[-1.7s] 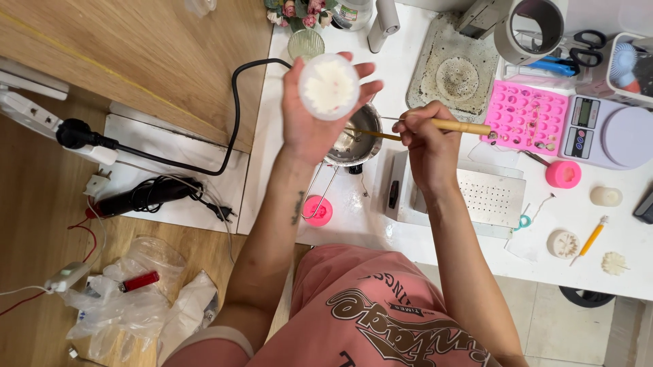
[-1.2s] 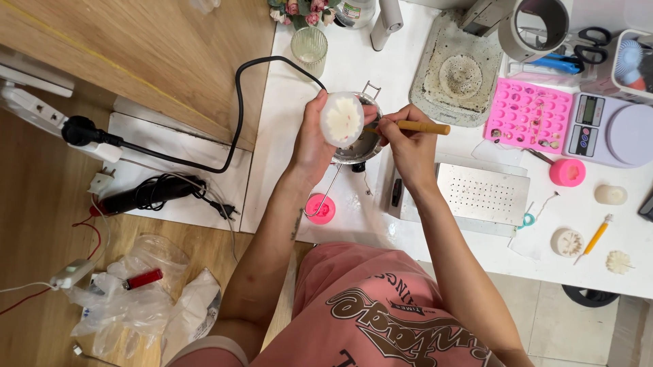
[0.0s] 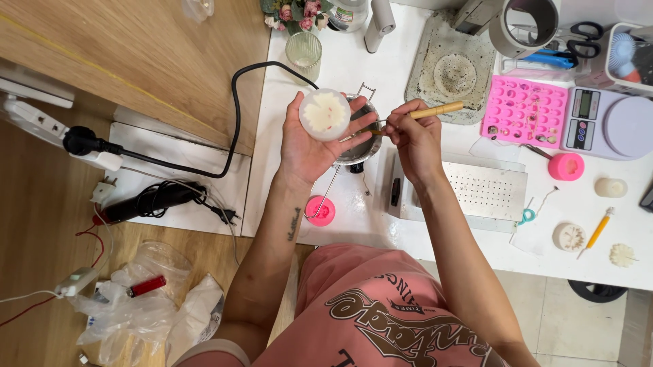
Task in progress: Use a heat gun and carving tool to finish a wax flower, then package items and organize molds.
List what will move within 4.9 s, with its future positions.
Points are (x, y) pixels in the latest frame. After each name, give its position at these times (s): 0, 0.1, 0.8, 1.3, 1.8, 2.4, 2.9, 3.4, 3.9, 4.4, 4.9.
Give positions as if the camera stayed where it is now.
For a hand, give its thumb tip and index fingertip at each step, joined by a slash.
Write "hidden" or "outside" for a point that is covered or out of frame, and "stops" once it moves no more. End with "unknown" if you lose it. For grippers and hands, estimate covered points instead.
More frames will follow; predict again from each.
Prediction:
round translucent silicone mold: (324, 114) (325, 114) (395, 106) (430, 149) (440, 177) (433, 185) (434, 184) (431, 182) (426, 178) (423, 173) (412, 162)
white wax flower: (324, 112) (325, 112) (395, 105) (430, 149) (440, 176) (434, 185) (434, 184) (432, 182) (427, 178) (423, 173) (412, 161)
wooden-handled needle tool: (424, 113) (425, 114) (482, 161) (567, 196) (586, 136) (542, 132) (535, 130) (525, 129) (516, 126) (515, 123) (543, 145)
left hand: (299, 93)/(343, 96) (299, 92)/(343, 95) (358, 78)/(414, 61) (399, 105)/(473, 107) (426, 120)/(481, 155) (444, 132)/(465, 189) (445, 134)/(466, 188) (441, 131)/(466, 185) (433, 126)/(458, 183) (426, 122)/(458, 176) (388, 122)/(448, 136)
right hand: (396, 118)/(399, 116) (395, 118)/(398, 117) (444, 151)/(455, 150) (521, 175)/(531, 178) (555, 133)/(528, 150) (511, 131)/(497, 151) (499, 134)/(488, 152) (493, 133)/(483, 148) (490, 125)/(480, 146) (496, 122)/(484, 143) (511, 131)/(516, 133)

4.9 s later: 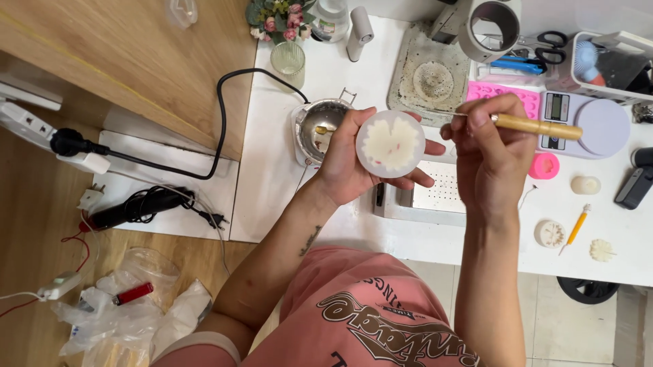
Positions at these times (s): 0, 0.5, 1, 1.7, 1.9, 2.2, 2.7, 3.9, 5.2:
round translucent silicone mold: (391, 144) (389, 142) (389, 144) (368, 166) (342, 175) (332, 167) (342, 149) (434, 190) (446, 186)
white wax flower: (391, 143) (389, 141) (389, 143) (369, 165) (344, 174) (334, 167) (342, 148) (434, 189) (446, 184)
wooden-handled needle tool: (508, 121) (473, 131) (472, 129) (463, 112) (412, 114) (394, 119) (454, 140) (496, 208) (568, 219)
left hand: (367, 105)/(424, 119) (367, 106)/(423, 126) (366, 108)/(421, 129) (352, 128)/(392, 141) (334, 149)/(358, 123) (324, 143)/(338, 125) (319, 123)/(368, 127) (417, 156)/(422, 170) (421, 149)/(464, 159)
right hand: (480, 109)/(485, 112) (432, 126)/(446, 128) (429, 122)/(444, 126) (425, 104)/(438, 110) (383, 109)/(394, 115) (363, 117)/(373, 124) (437, 125)/(425, 129) (479, 180)/(450, 180) (571, 181)/(542, 183)

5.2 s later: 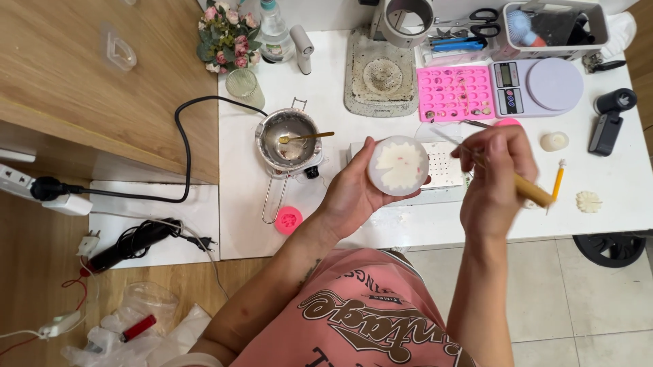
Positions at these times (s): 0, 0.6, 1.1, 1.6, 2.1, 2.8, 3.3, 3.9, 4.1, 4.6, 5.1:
round translucent silicone mold: (398, 166) (401, 164) (401, 164) (400, 164) (400, 164) (399, 165) (399, 166) (392, 166) (397, 166) (399, 178) (429, 183)
white wax flower: (398, 165) (402, 164) (402, 164) (401, 164) (401, 164) (400, 165) (399, 166) (392, 166) (397, 166) (399, 178) (429, 182)
wooden-handled needle tool: (500, 171) (458, 193) (457, 192) (454, 192) (455, 192) (456, 191) (481, 195) (444, 167) (453, 168) (460, 175) (484, 199)
right hand: (492, 137)/(473, 145) (442, 161)/(445, 178) (443, 162)/(444, 178) (438, 162)/(441, 183) (440, 162)/(441, 180) (439, 161)/(442, 177) (460, 155)/(456, 171) (422, 152)/(410, 155) (427, 152)/(413, 154) (438, 162)/(423, 162) (465, 175)/(442, 173)

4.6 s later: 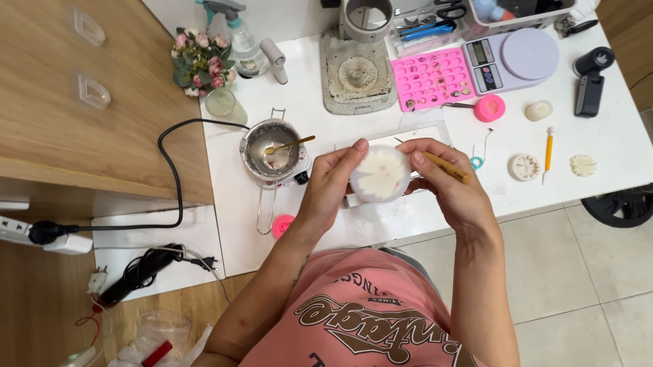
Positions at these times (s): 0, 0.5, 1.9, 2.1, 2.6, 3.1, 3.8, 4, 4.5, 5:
round translucent silicone mold: (381, 173) (410, 174) (408, 155) (402, 161) (406, 168) (426, 158) (413, 164) (408, 167) stops
white wax flower: (381, 173) (410, 173) hidden hidden hidden (401, 165) hidden hidden hidden hidden
wooden-handled needle tool: (439, 162) (467, 183) (433, 186) (415, 194) (428, 194) (465, 183) (448, 201) (442, 199) (442, 194) (466, 141)
left hand: (358, 147)/(378, 160) (397, 142)/(411, 160) (378, 129)/(415, 129) (380, 130)/(419, 130) (387, 133)/(424, 138) (394, 132)/(417, 135) (397, 130)/(422, 139) (396, 129)/(423, 142) (391, 132)/(420, 145) (392, 137)/(416, 142)
right hand: (415, 153)/(402, 155) (444, 162)/(423, 162) (391, 176)/(419, 160) (380, 184)/(405, 163) (384, 191)/(417, 161) (420, 171)/(439, 161) (433, 194)/(426, 177) (427, 194)/(422, 178) (420, 202)/(422, 177) (429, 165)/(439, 148)

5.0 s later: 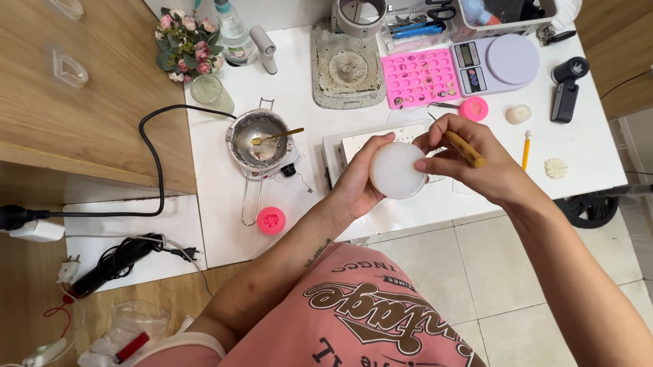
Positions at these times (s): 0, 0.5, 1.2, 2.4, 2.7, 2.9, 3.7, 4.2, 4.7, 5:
round translucent silicone mold: (398, 170) (399, 170) (390, 159) (447, 149) (439, 150) (423, 150) (399, 160) hidden hidden hidden
white wax flower: hidden hidden hidden (407, 155) (412, 153) (406, 160) (362, 155) (380, 154) (390, 154) (394, 155)
wooden-handled needle tool: (458, 144) (450, 136) (456, 147) (484, 156) (481, 160) (464, 159) (424, 161) (433, 172) (431, 178) (442, 180)
left hand: (384, 135)/(408, 142) (383, 136)/(401, 145) (368, 134)/(388, 135) (388, 131)/(408, 132) (396, 132)/(416, 133) (402, 141)/(416, 139) (344, 138)/(365, 135) (371, 180)/(380, 120) (383, 183)/(392, 121) (388, 182)/(396, 121)
right hand: (420, 165)/(431, 149) (410, 164)/(432, 139) (417, 161)/(441, 145) (456, 163)/(470, 154) (441, 169)/(464, 150) (417, 177)/(446, 144) (412, 140)/(406, 147) (417, 151)/(401, 139) (408, 152)/(406, 139) (423, 155)/(417, 141)

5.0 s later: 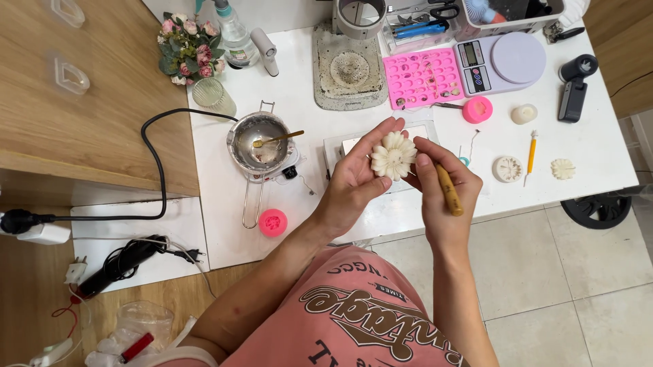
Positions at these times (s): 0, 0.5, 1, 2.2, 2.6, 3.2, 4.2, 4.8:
round translucent silicone mold: hidden hidden hidden hidden (390, 142) (393, 145) (418, 129) (418, 129)
white wax flower: (393, 155) (398, 158) (408, 159) (403, 156) (385, 156) (362, 150) (370, 144) (370, 142)
wooden-handled needle tool: (442, 178) (451, 177) (445, 175) (451, 180) (434, 166) (401, 158) (398, 163) (397, 163)
left hand: (388, 183)/(393, 121) (399, 182)/(396, 125) (393, 174)/(400, 122) (381, 150)/(394, 137) (367, 138)/(380, 140) (368, 137)/(365, 140) (358, 159)/(361, 134) (367, 161)/(370, 142)
right hand: (422, 154)/(415, 140) (429, 161)/(426, 145) (424, 164)/(424, 144) (427, 163)/(424, 147) (410, 156)/(406, 136) (377, 166)/(404, 129) (374, 160)/(391, 147) (375, 160)/(390, 147)

